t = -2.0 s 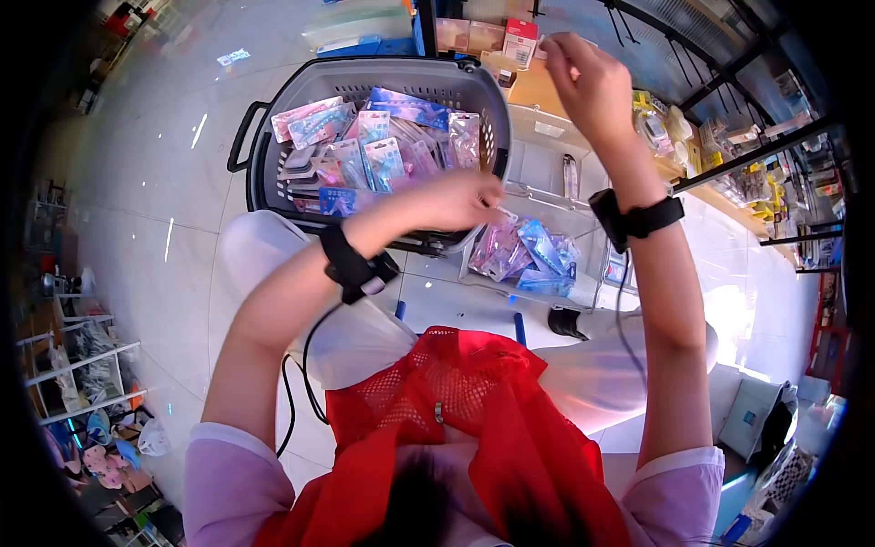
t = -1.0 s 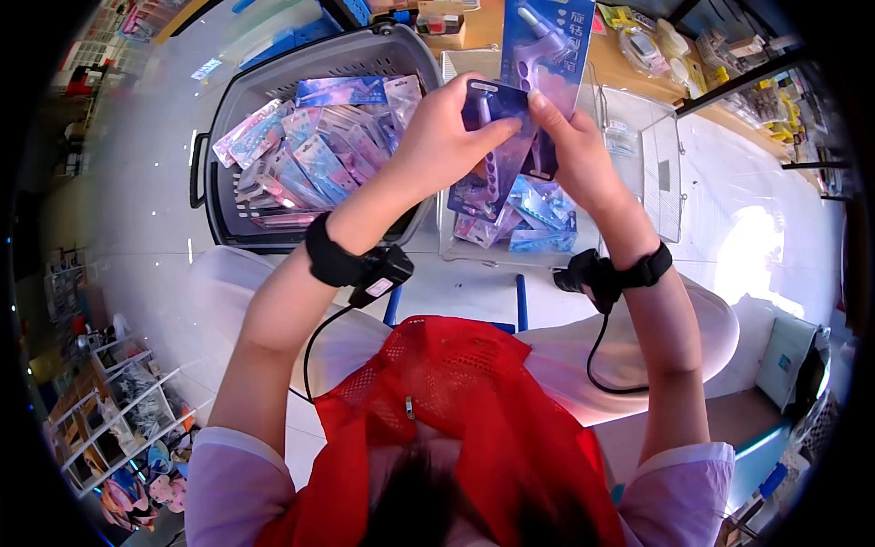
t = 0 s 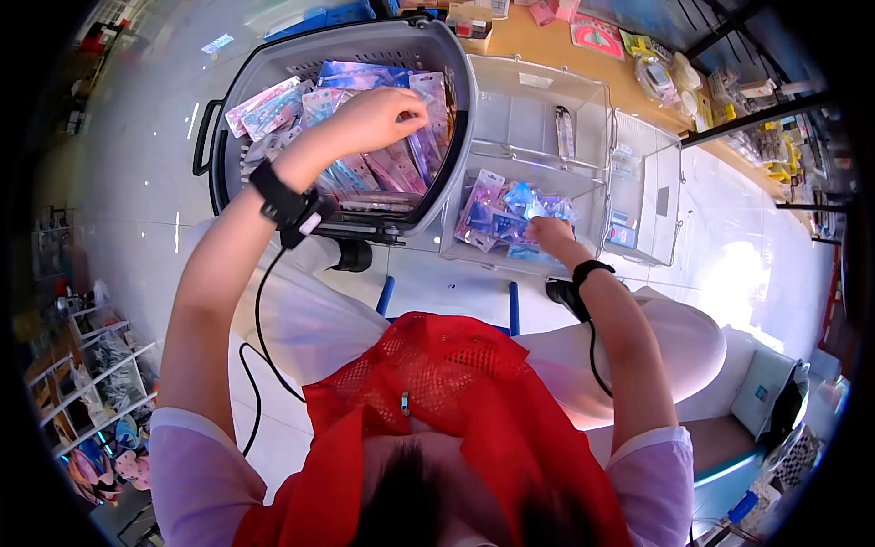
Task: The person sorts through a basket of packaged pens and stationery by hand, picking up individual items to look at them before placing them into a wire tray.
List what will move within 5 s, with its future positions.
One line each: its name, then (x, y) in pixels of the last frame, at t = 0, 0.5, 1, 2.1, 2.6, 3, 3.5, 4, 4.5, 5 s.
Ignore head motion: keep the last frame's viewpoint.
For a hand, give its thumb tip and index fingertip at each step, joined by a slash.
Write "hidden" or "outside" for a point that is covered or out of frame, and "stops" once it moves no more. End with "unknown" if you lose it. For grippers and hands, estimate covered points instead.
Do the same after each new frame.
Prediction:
blue spinning pen pack: (526, 212) (528, 234) stops
lilac pack with pink pen: hidden hidden hidden (360, 89) (335, 92) (326, 107) (413, 145) (422, 200) (441, 217) (437, 132)
pink cartoon pen pack: hidden hidden hidden (429, 20) (473, 47) (392, 102) (491, 85) (525, 200) (549, 200) (549, 200)
blue pack with blue pen: hidden hidden hidden hidden (445, 5) (353, 54) (378, 104) (394, 111) (417, 128) (527, 125)
white-backed pen pack: hidden hidden hidden hidden hidden (331, 69) (339, 88) (347, 107) (371, 104) (391, 121)
left hand: (417, 130)/(420, 122) (373, 155)/(411, 132) (361, 135)/(385, 115) (344, 96)/(355, 88) (320, 83)/(338, 79) (335, 95)/(368, 90) (361, 105)/(390, 106) (391, 123)/(404, 110) (407, 135)/(418, 130) (390, 120)/(405, 120)
right hand: (538, 233)/(532, 229) (535, 191)/(531, 182) (525, 166)/(520, 156) (397, 47)/(400, 50) (470, 23)/(462, 23) (377, 86)/(376, 81) (488, 61)/(489, 60) (541, 220)/(542, 202) (531, 115)/(537, 103) (528, 121)/(523, 128)

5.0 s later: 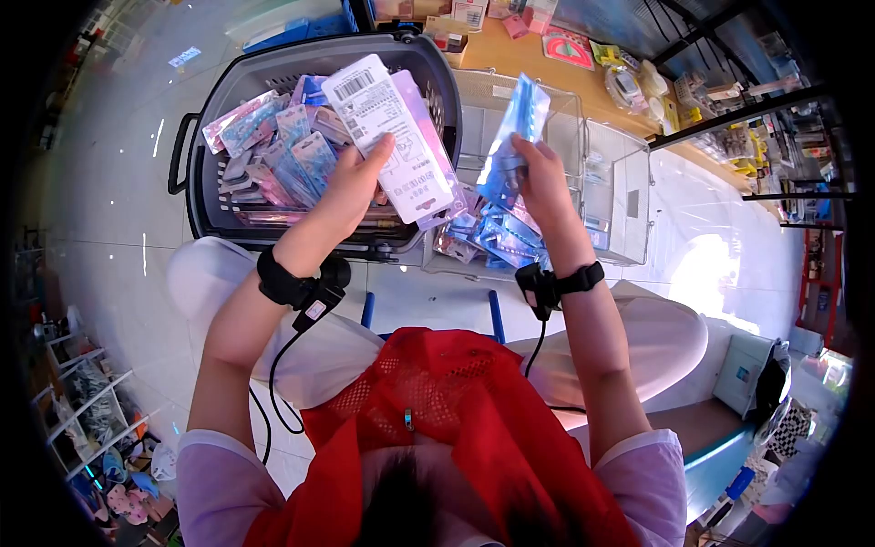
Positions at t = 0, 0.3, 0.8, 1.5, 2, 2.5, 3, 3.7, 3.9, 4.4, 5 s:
lilac pack with pink pen: (432, 150) (414, 165) (443, 170) (434, 255) (415, 167) (425, 173) (423, 159) (483, 237) (475, 233) (469, 253) (469, 253)
blue pack with blue pen: (513, 141) (492, 224) (494, 221) (484, 219) (477, 218) stops
white-backed pen pack: (387, 139) (374, 139) (405, 148) (440, 168) (566, 166) (522, 257) hidden hidden hidden hidden hidden
light blue cartoon pen pack: hidden hidden hidden hidden (324, 167) (324, 167) (324, 167) (324, 167) (328, 168) (356, 99) (408, 104)
light blue cartoon pen pack: hidden hidden hidden hidden hidden hidden hidden (303, 182) (319, 178) (370, 122) (384, 144)
left hand: (387, 138)/(398, 138) (365, 129)/(378, 129) (408, 161)/(409, 149) (412, 162)/(426, 163) (402, 158)/(412, 152) (410, 172)/(419, 166) (418, 179)/(422, 165) (307, 149)/(302, 105) (326, 154)/(326, 129) (321, 82)/(309, 78) (340, 93)/(353, 91)
right hand: (516, 139)/(510, 144) (491, 228)/(490, 223) (495, 199)/(498, 194) (438, 175)/(435, 174) (564, 173)/(560, 162) (528, 242)/(537, 215) (439, 185)/(444, 158) (499, 248)/(499, 231) (489, 238)/(491, 220) (471, 114)/(485, 88) (419, 151)/(440, 118)

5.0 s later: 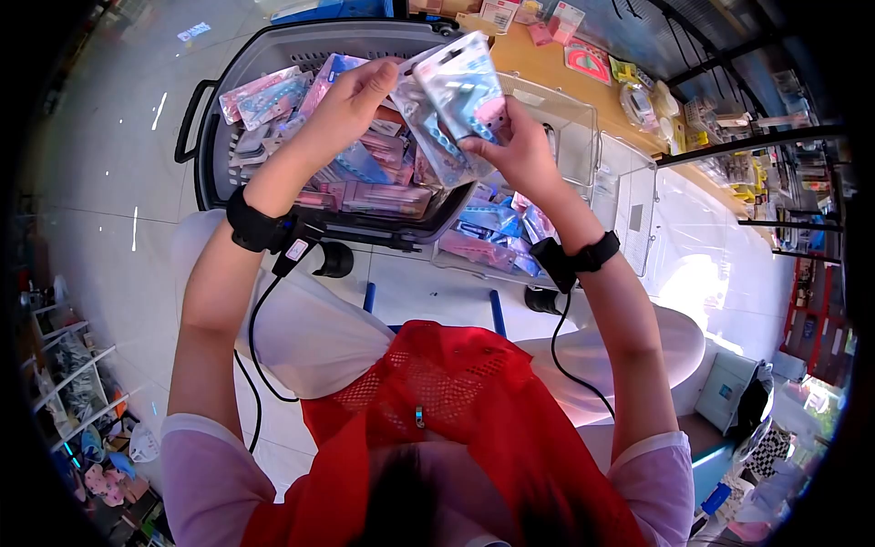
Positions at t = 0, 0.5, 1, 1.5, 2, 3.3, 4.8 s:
light blue cartoon pen pack: (469, 93) (582, 170) hidden hidden hidden hidden hidden
light blue cartoon pen pack: (431, 130) (432, 117) (481, 166) (520, 213) (489, 192) stops
pink pen and refill set: hidden hidden hidden hidden (392, 199) (475, 74) (636, 128)
blue pack with blue pen: (358, 164) (358, 164) (358, 164) (358, 164) (370, 158) (410, 149) (534, 239)
left hand: (397, 71)/(404, 72) (372, 63)/(387, 71) (469, 162)/(476, 153) (536, 221)/(534, 206) (364, 187)/(382, 161) (458, 96)/(453, 84) (426, 66)/(434, 71)
right hand: (463, 142)/(484, 113) (566, 196)/(592, 178) (534, 176)/(531, 168) (546, 224)/(547, 220) (540, 247)/(541, 236) (539, 150)/(539, 124) (630, 139)/(633, 139)

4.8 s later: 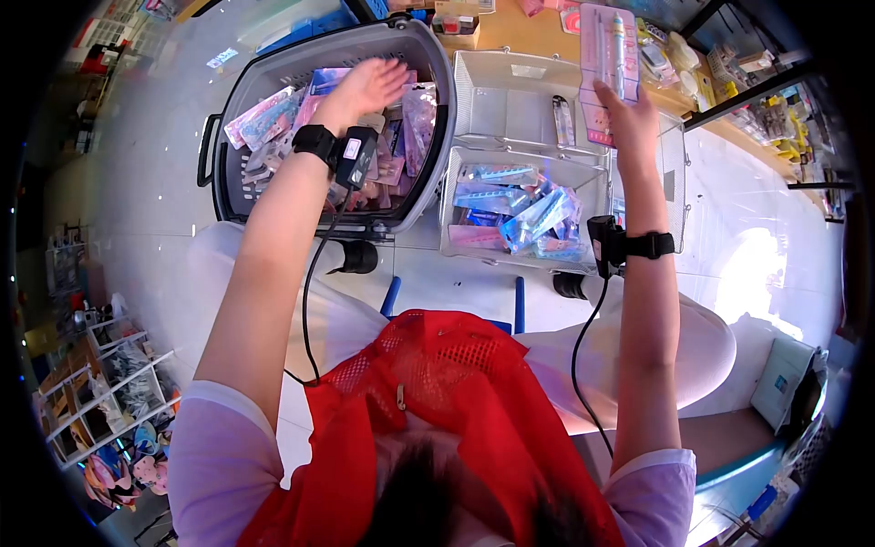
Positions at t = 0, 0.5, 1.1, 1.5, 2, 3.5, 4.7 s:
pink pen and refill set: (610, 71) (605, 67) (609, 63) (644, 43) (402, 87) (238, 80) (377, 149)
pale pink pen pack: (420, 124) (426, 122) (419, 115) (414, 116) (444, 64) (512, 225) (512, 225)
blue and pink galaxy pen pack: (331, 81) (331, 81) (331, 81) (331, 81) (331, 81) (331, 81) (421, 75)
left hand: (385, 62)/(396, 65) (435, 116)/(427, 114) (437, 125)/(435, 122) (398, 101)/(403, 92) (373, 65)/(376, 45) (187, 76)/(197, 62) (345, 124)/(356, 115)
right hand: (600, 84)/(610, 84) (595, 79)/(604, 80) (611, 78)/(616, 70) (640, 70)/(627, 53) (461, 158)/(461, 130) (454, 103)/(445, 75) (410, 66)/(400, 87)

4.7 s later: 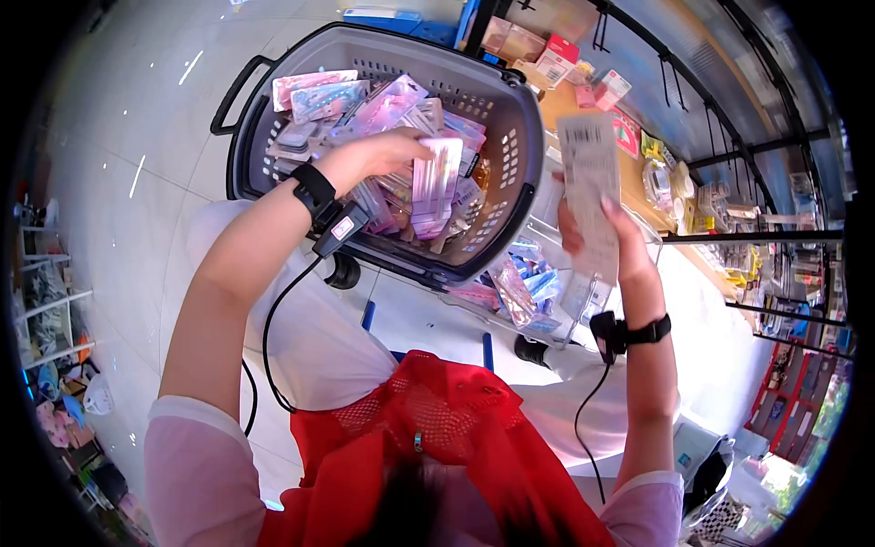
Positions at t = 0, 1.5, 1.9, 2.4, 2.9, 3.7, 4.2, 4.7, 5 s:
pink pen and refill set: (435, 186) (470, 205) stops
blue and pink galaxy pen pack: (591, 191) (544, 283) (544, 283) (544, 283) (544, 283) (544, 283) (544, 283) (544, 283) hidden
lilac pack with pink pen: (390, 105) (542, 277) (519, 268) (493, 258) stops
pink cartoon pen pack: hidden hidden hidden (317, 167) (399, 111) (518, 277) (517, 285) stops
pink two-pen pack: hidden (350, 215) (350, 215) (350, 215) (350, 215) (350, 215) (366, 220) (399, 179) (531, 146)
purple pen pack: hidden hidden hidden hidden hidden hidden hidden (356, 176) (487, 125)
left hand: (434, 154)/(440, 147) (524, 313)/(521, 272) (562, 317)/(566, 303) (317, 174)/(327, 153) (436, 94)/(423, 87) (350, 201)/(361, 200) (358, 216)/(364, 214) (404, 150)/(396, 148) (506, 72)/(515, 79)
right hand: (611, 198)/(560, 183) (583, 254)/(585, 255) (582, 263)/(577, 255) (566, 270)/(559, 265) (585, 254)/(578, 245) (545, 303)/(553, 280) (549, 299)/(559, 277) (556, 286)/(565, 263) (579, 268)/(584, 244)

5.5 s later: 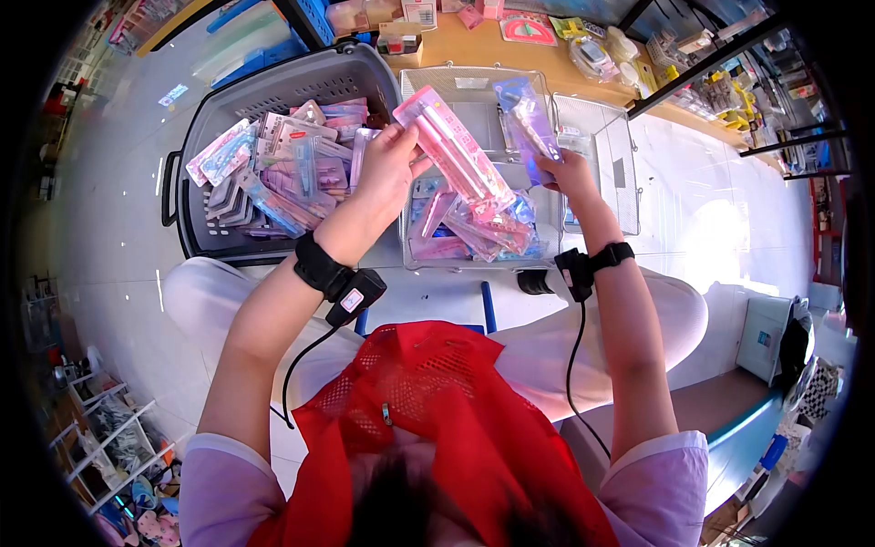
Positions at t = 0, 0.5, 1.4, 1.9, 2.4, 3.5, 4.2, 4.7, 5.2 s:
pink two-pen pack: (454, 150) (449, 195) (469, 163) (457, 143) (441, 115) hidden hidden hidden hidden
purple pen pack: (526, 127) (496, 202) (501, 187) stops
light blue cartoon pen pack: (275, 205) (275, 205) (275, 205) (275, 205) (266, 200) (259, 147) (311, 113) (513, 180) (483, 201)
left hand: (413, 124)/(425, 122) (407, 184)/(413, 167) (447, 216)/(453, 202) (445, 236)/(452, 235) (242, 184)/(245, 167) (233, 127)/(232, 123) (258, 106)/(263, 104) (251, 161)/(251, 154) (309, 170)/(289, 135)
right hand: (537, 158)/(539, 158) (515, 219)/(520, 209) (514, 134)/(513, 136) (453, 178)/(462, 160) (449, 135)/(451, 138) (443, 117)/(438, 120) (334, 104)/(331, 75) (530, 188)/(532, 172) (501, 211)/(513, 190)

